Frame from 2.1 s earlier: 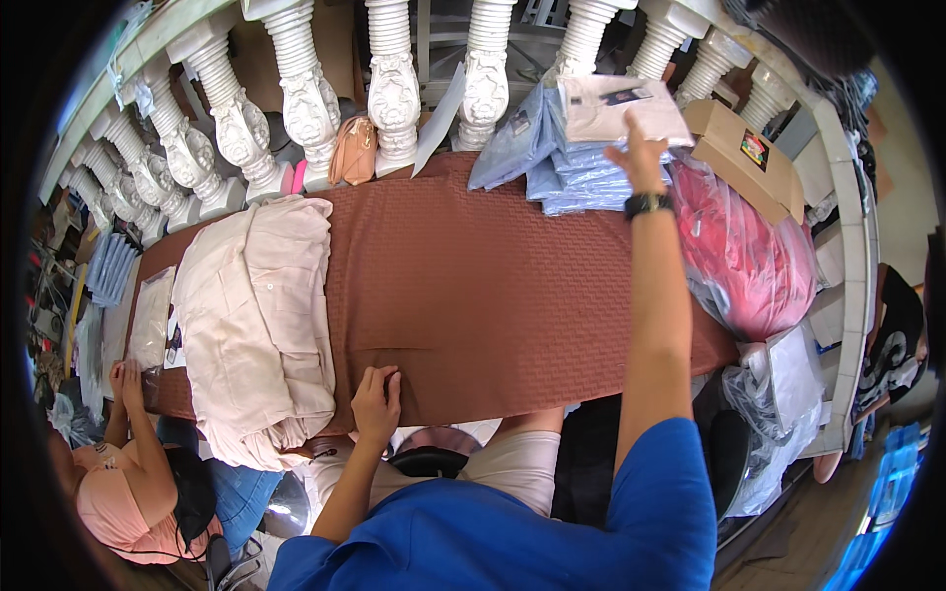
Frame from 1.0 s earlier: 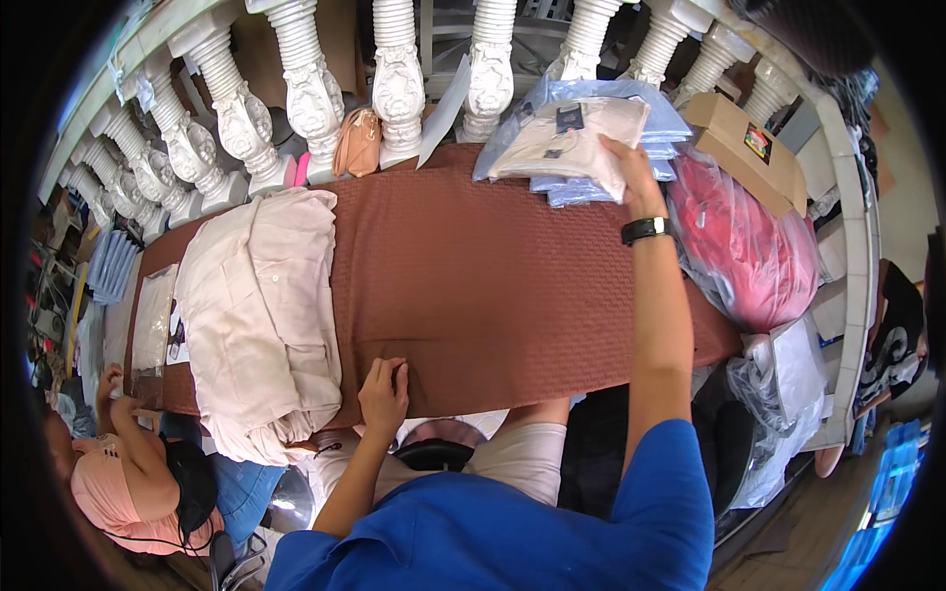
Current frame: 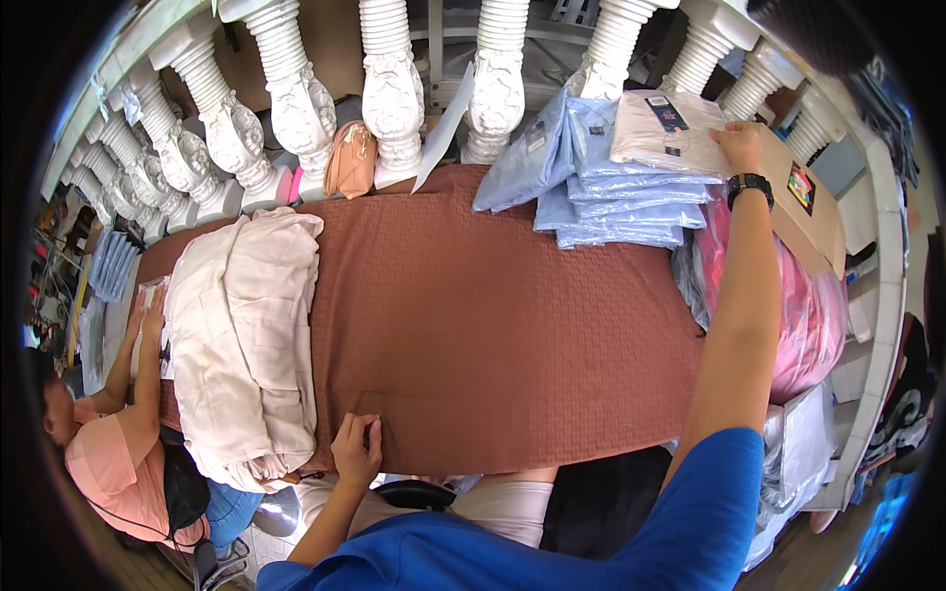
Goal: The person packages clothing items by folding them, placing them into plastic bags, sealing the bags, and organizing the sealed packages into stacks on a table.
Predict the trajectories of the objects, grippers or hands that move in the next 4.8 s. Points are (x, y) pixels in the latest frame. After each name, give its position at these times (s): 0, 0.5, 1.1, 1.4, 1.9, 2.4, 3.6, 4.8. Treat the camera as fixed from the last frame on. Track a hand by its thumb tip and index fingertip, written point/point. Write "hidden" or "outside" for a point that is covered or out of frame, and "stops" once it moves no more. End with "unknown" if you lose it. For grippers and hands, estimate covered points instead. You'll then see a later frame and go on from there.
bagged beige shirt: (670, 133) (673, 114) (647, 137) (630, 148) (615, 225) (600, 216) (385, 348) (372, 346)
stack of bagged blue shirts: (613, 163) (613, 163) (613, 163) (613, 163) (613, 163) (584, 380) (586, 384) (551, 390)
left hand: (377, 422)/(375, 421) (373, 427)/(371, 425) (377, 422)/(375, 421) (381, 418)/(377, 415) (458, 408)/(445, 376) (529, 441)/(543, 401) (340, 370)/(314, 338) (536, 400)/(524, 379)
right hand: (712, 129)/(731, 124) (713, 107)/(723, 98) (694, 132)/(698, 137) (672, 151)/(670, 147) (631, 258)/(632, 254) (628, 244)/(634, 236) (399, 500)/(400, 488) (598, 371)/(619, 348)

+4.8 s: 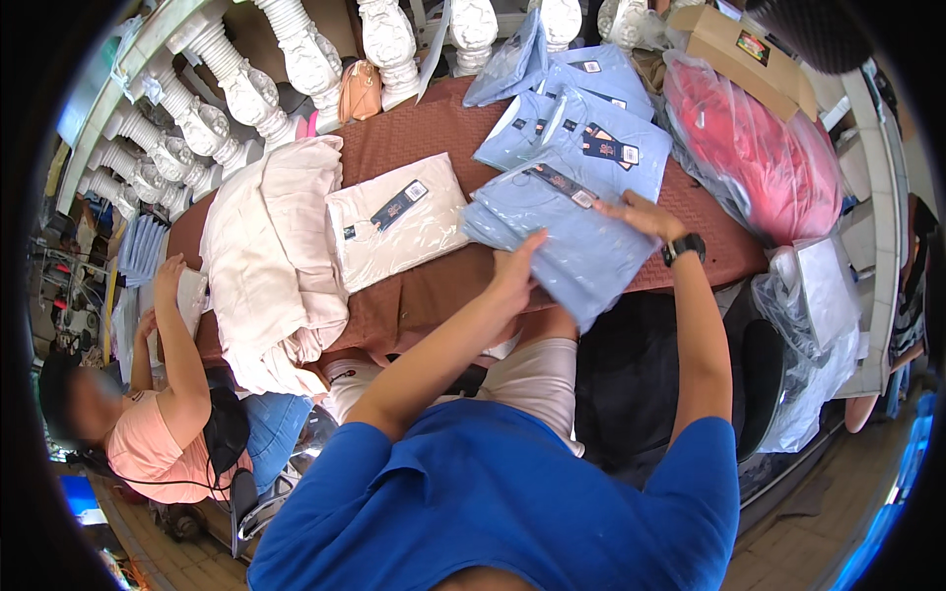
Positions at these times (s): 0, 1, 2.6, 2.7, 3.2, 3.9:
stack of bagged blue shirts: (562, 233) (528, 251) (530, 250) (529, 249) (522, 250) (545, 225)
left hand: (546, 230)/(535, 228) (512, 257)/(488, 240) (506, 251)/(482, 235) (504, 251)/(484, 234) (508, 248)/(480, 219) (497, 227)/(536, 236)
right hand: (599, 207)/(621, 201) (570, 240)/(576, 236) (568, 236)/(565, 227) (565, 237)/(565, 224) (566, 244)/(560, 246) (536, 230)/(592, 193)

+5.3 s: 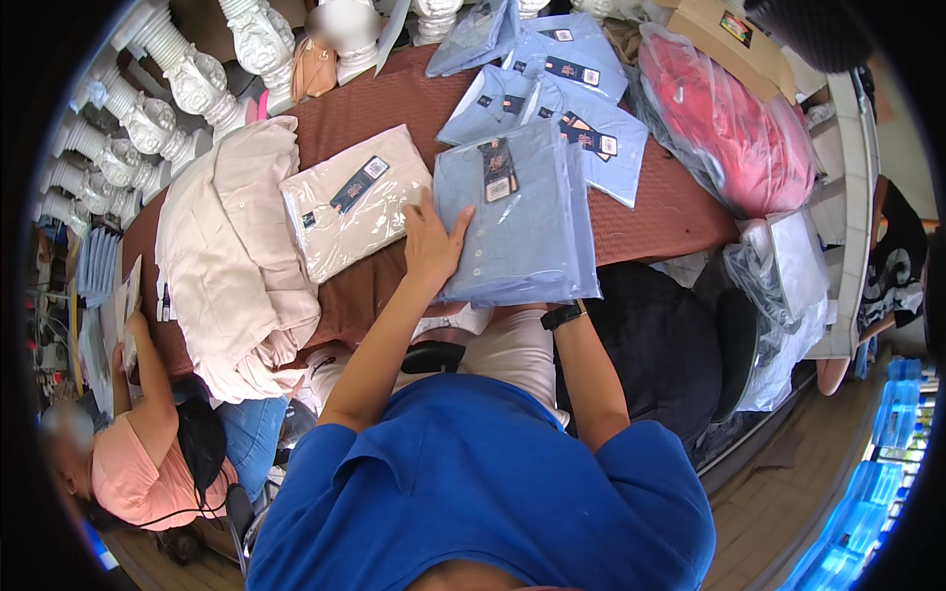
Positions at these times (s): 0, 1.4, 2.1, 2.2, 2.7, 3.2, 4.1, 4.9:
stack of bagged blue shirts: (514, 216) (478, 186) (486, 180) (483, 181) (489, 186) (497, 189) (472, 205) (472, 240)
bagged blue shirt with two tags: (599, 142) (599, 142) (582, 145) (585, 152) (541, 188) (545, 200) hidden hidden
left hand: (472, 210)/(430, 197) (518, 212)/(490, 132) (499, 209)/(486, 137) (498, 211)/(485, 139) (517, 191)/(481, 137) (463, 169)/(427, 139) (422, 196)/(391, 208) (441, 222)/(422, 225)
right hand: (546, 205)/(529, 194) (513, 171)/(514, 175) (604, 138)/(629, 116) (613, 143)/(630, 128) (541, 199)/(527, 197) (542, 201)/(540, 187) (507, 225)/(491, 218) (542, 274)/(534, 272)

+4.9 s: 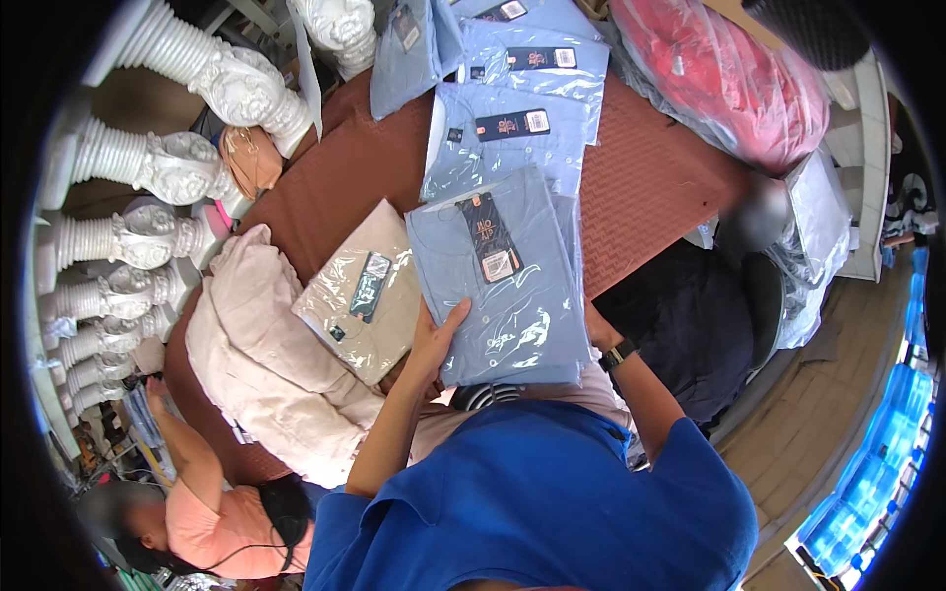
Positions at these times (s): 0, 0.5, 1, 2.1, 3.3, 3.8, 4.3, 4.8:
stack of bagged blue shirts: (497, 281) (481, 263) (491, 273) (495, 270) (500, 266) (507, 265) stops
bagged blue shirt: (506, 139) (506, 139) (502, 138) (497, 261) hidden hidden hidden hidden
bagged blue shirt: (535, 68) (535, 68) (535, 68) (535, 68) (502, 256) (510, 255) stops
small bundle of bagged blue shirts: (520, 18) (520, 18) (520, 18) (520, 18) (520, 18) (520, 18) (507, 46) (497, 90)
left hand: (467, 300)/(445, 287) (471, 304)/(439, 289) (471, 304)/(439, 278) (478, 293)/(433, 268) (435, 259)/(443, 258) (480, 275)/(441, 266) (482, 290)/(443, 278) (483, 289)/(444, 278)
right hand: (571, 285)/(562, 275) (550, 272)/(546, 229) (537, 139)/(544, 138) (580, 148)/(586, 120) (563, 285)/(568, 267) (556, 55)/(588, 34) (520, 33)/(573, 14) (534, 85)/(581, 52)

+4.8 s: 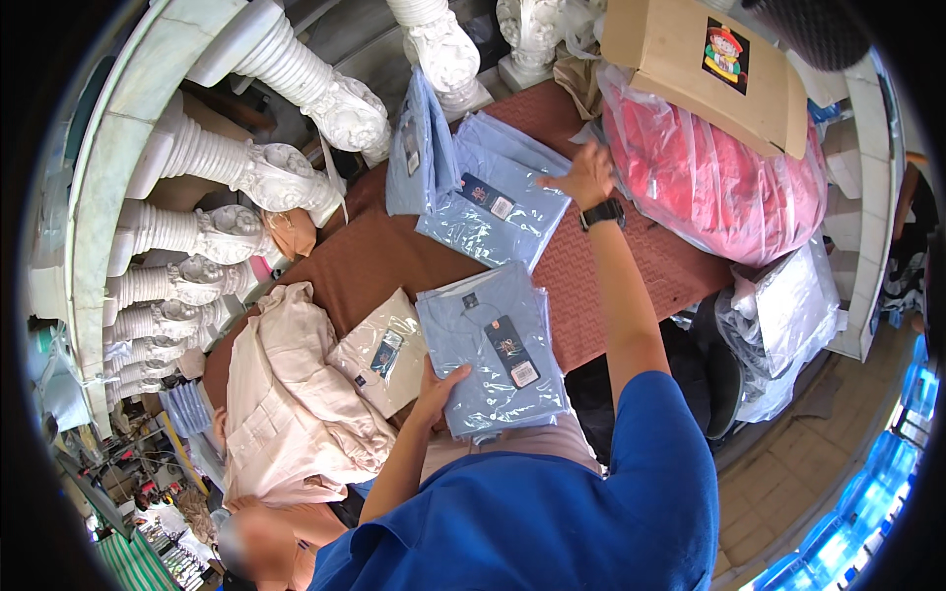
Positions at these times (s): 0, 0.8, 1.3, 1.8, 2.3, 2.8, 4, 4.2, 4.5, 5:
stack of bagged blue shirts: (492, 352) (492, 355) (495, 361) (476, 368) (476, 364) (474, 353) (495, 362) (506, 355) (504, 344) (500, 366)
bagged blue shirt: (491, 350) (487, 363) (488, 386) hidden hidden hidden hidden hidden hidden hidden
small bundle of bagged blue shirts: (500, 192) (532, 208) (559, 290) (472, 389) (463, 379) (455, 364) hidden hidden hidden hidden
left hand: (469, 367)/(445, 348) (470, 363)/(447, 344) (471, 355)/(448, 338) (386, 335)/(422, 329) (442, 365)/(426, 336) (430, 361)/(431, 342) (436, 363)/(457, 360) (452, 354)/(470, 352) (446, 331)/(463, 327) (451, 349)/(449, 329)
right hand: (534, 185)/(585, 144) (557, 209)/(564, 195) (636, 254)/(628, 242) (523, 373)/(519, 358) (535, 335)/(546, 340) (543, 318)/(523, 325) (533, 353)/(516, 350) (546, 351)/(534, 344) (540, 339)/(524, 331) (563, 357)/(548, 351)

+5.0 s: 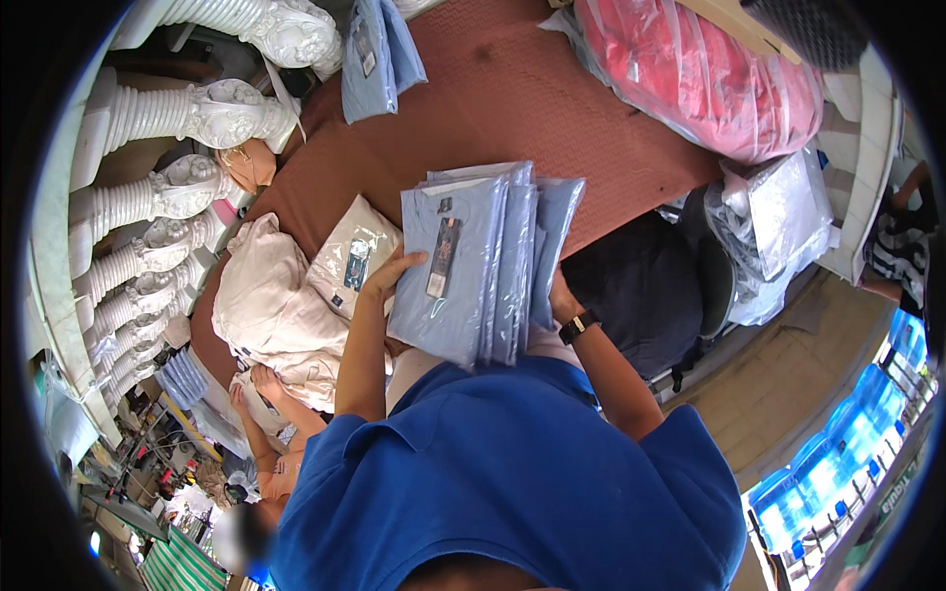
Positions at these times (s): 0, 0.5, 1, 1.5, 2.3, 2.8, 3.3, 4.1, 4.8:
stack of bagged blue shirts: (480, 266) (480, 260) (462, 241) (480, 236) (468, 212) (442, 203) (483, 51) outside outside
left hand: (426, 255)/(423, 235) (428, 243)/(426, 234) (396, 239)/(417, 239) (412, 240)/(431, 241) (419, 207)/(419, 204) (405, 216)/(407, 203) (437, 120)/(464, 107) outside/(488, 3) (510, 10)/(489, 9)
right hand: (545, 250)/(529, 244) (534, 271)/(521, 264) (526, 243)/(506, 232) (537, 244)/(523, 250) (551, 194)/(559, 196) (489, 211)/(512, 186) (525, 126)/(572, 54) outside (523, 60)/(540, 45)

